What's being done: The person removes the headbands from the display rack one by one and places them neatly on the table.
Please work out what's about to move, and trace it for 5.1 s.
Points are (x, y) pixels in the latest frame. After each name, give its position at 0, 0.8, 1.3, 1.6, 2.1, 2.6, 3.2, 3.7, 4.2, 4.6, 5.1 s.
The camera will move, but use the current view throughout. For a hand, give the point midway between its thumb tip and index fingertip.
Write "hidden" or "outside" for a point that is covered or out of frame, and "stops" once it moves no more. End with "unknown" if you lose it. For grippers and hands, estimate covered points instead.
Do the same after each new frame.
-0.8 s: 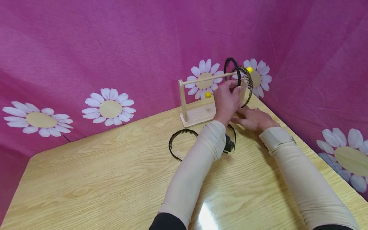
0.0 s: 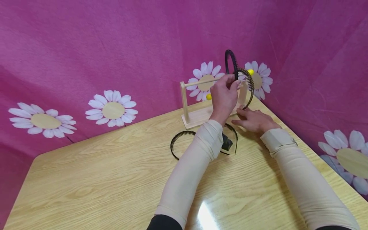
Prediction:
black toothed headband: (231, 53) (227, 46) (222, 42) (216, 43) (216, 45) (214, 48) (205, 61) (199, 67) (190, 77) (181, 83) (175, 95)
left hand: (238, 80) (235, 73) (231, 71) (225, 71) (217, 72) (211, 79) (198, 90) (190, 96) (182, 106) (173, 112) (167, 122)

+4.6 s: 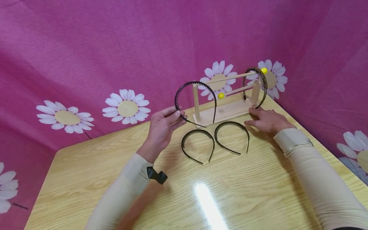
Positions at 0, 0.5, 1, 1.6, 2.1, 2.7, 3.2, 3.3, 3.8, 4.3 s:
black toothed headband: (193, 82) (187, 94) (180, 100) (173, 109) (170, 116) (163, 125) (161, 130) (161, 131) (162, 135) (162, 136)
left hand: (184, 110) (178, 120) (172, 126) (167, 133) (163, 138) (157, 145) (154, 149) (154, 150) (155, 152) (155, 153)

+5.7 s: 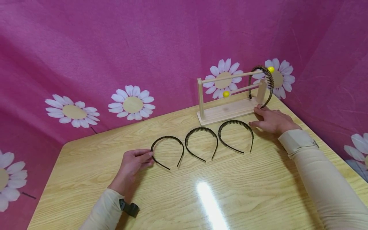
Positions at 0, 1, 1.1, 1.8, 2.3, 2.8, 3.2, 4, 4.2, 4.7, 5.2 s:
left hand: (156, 151) (158, 140) (160, 138) (178, 128) (197, 124) (215, 116) (227, 110) (252, 96) (256, 95) (265, 89) (271, 86)

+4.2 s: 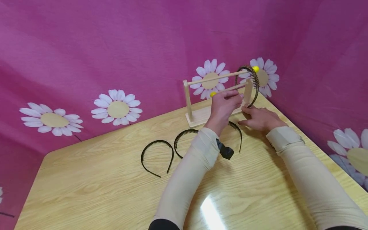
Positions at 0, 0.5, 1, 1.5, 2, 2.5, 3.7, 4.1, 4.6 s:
brown toothed headband: (251, 69) (251, 69) (251, 69) (250, 68) (250, 66) (250, 59) (237, 47) (235, 43) (229, 38)
left hand: (243, 95) (251, 89) (257, 85) (259, 87) (260, 85) (258, 80) (245, 69) (243, 67) (239, 62)

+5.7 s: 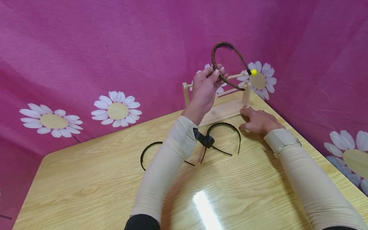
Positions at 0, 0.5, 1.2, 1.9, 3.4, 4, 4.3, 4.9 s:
brown toothed headband: (223, 44) (223, 50) (211, 68) (200, 84) (174, 110) (164, 113) (160, 115) (149, 117)
left hand: (221, 69) (212, 78) (197, 93) (186, 108) (162, 132) (154, 134) (150, 137) (139, 139)

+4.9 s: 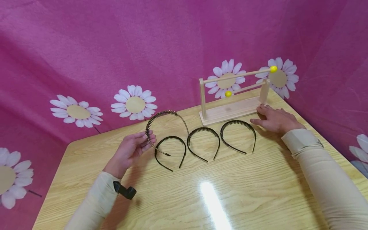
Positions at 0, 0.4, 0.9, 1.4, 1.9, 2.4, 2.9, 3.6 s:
brown toothed headband: (164, 112) (157, 116) (148, 121) (141, 129) (134, 136) (132, 142) (135, 144) (135, 145)
left hand: (154, 133) (148, 135) (139, 140) (133, 147) (125, 154) (124, 158) (127, 158) (123, 158)

